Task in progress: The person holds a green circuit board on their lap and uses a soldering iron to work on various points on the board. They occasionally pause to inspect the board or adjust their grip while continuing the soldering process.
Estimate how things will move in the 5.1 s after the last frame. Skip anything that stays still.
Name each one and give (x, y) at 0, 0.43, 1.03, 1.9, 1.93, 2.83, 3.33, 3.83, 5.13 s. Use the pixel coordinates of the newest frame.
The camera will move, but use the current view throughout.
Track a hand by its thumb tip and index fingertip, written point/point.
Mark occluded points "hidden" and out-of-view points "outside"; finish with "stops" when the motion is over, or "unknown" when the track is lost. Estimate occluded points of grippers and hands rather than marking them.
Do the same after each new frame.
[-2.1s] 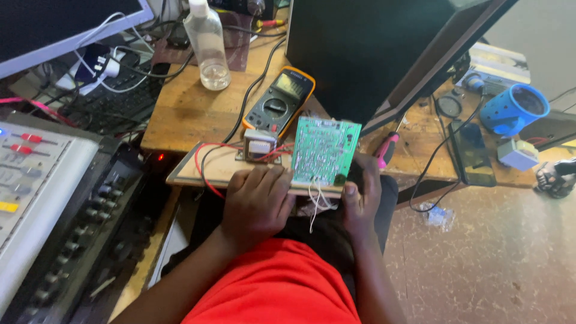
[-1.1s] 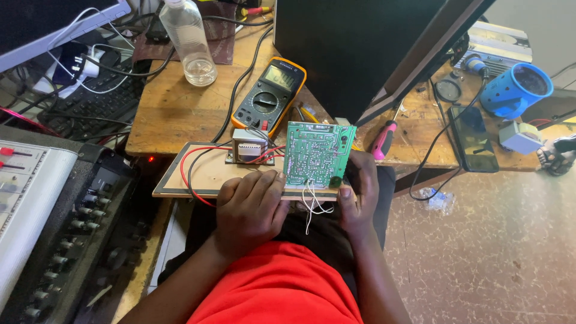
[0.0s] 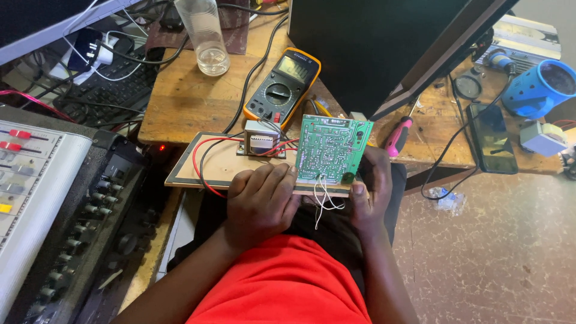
green circuit board mounted on wooden panel with transformer: (328, 150) (329, 149) (329, 150) (330, 150) (329, 150) (313, 123) (320, 107) (319, 118) (315, 134)
blue and white soldering iron: (500, 60) (500, 60) (500, 60) (500, 60) (500, 60) (500, 60) (500, 60) (495, 71) (401, 172)
left hand: (301, 190)/(297, 168) (300, 189)/(297, 168) (300, 190)/(296, 170) (299, 191)/(296, 170) (299, 191)/(296, 170) (275, 163)/(278, 160) (288, 151)/(282, 147) (295, 166)/(288, 122) (284, 173)/(281, 142)
right hand: (360, 187)/(356, 148) (359, 187)/(357, 148) (358, 186)/(356, 149) (357, 189)/(356, 148) (357, 188)/(356, 148) (386, 191)/(377, 181) (449, 173)/(439, 168) (483, 75)/(498, 55) (428, 201)/(417, 165)

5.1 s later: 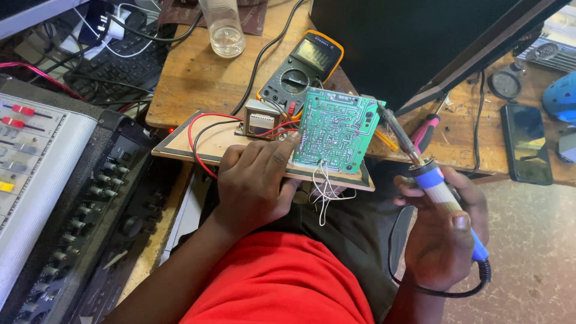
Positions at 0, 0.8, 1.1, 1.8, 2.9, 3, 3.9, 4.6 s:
blue and white soldering iron: (434, 184) (430, 187) (430, 184) (430, 185) (432, 184) (432, 184) (429, 215) (424, 211)
right hand: (458, 216)/(447, 172) (449, 219)/(445, 177) (448, 218)/(448, 179) (447, 220)/(448, 179) (451, 215)/(448, 178) (451, 215)/(448, 178) (460, 233)/(443, 202) (456, 231)/(440, 201)

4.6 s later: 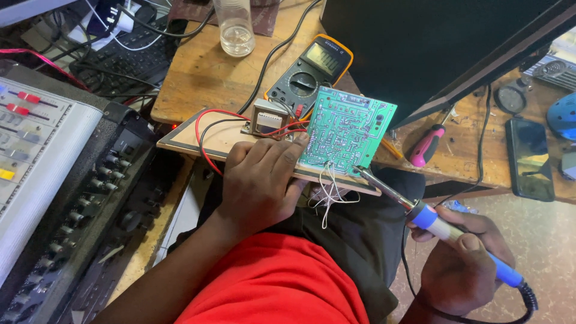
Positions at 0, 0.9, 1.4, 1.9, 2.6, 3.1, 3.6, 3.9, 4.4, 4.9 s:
blue and white soldering iron: (434, 223) (435, 225) (429, 216) (425, 214) (424, 212) (424, 213) (424, 212) (427, 211) (423, 214) (423, 213)
right hand: (462, 244)/(446, 213) (465, 246)/(443, 217) (460, 232)/(439, 210) (456, 229)/(434, 208) (454, 227)/(432, 204) (454, 228)/(433, 206) stops

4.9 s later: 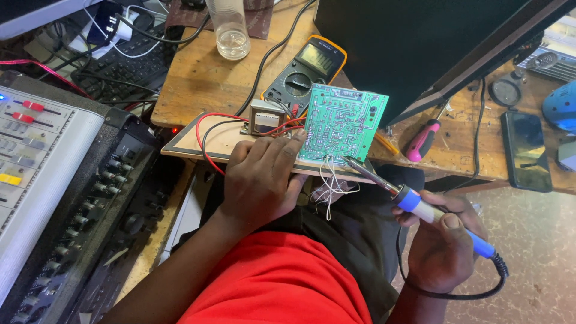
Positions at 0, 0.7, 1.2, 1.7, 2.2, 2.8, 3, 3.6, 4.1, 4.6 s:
blue and white soldering iron: (418, 206) (417, 206) (416, 205) (407, 202) stops
right hand: (447, 223)/(427, 200) (447, 222)/(426, 199) (451, 230)/(431, 191) (435, 224)/(415, 190) (433, 223)/(415, 187) (432, 222)/(416, 188) (432, 223)/(417, 189) (435, 224)/(419, 194) (434, 224)/(419, 191) (428, 226)/(419, 194)

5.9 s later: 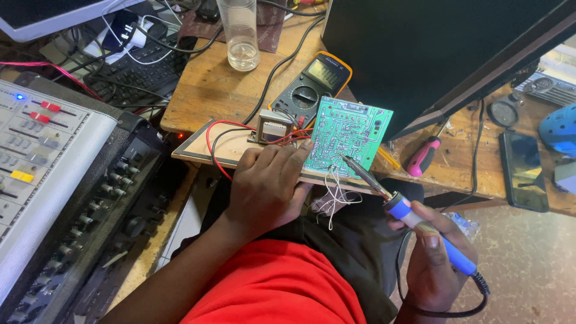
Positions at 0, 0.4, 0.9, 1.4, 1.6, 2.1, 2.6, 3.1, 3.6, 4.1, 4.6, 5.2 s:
right hand: (431, 239)/(420, 206) (435, 238)/(424, 206) (434, 233)/(422, 203) (438, 237)/(423, 205) (443, 237)/(427, 207) (440, 234)/(425, 204) (440, 237)/(426, 205) (439, 236)/(426, 206) (439, 235)/(424, 205) stops

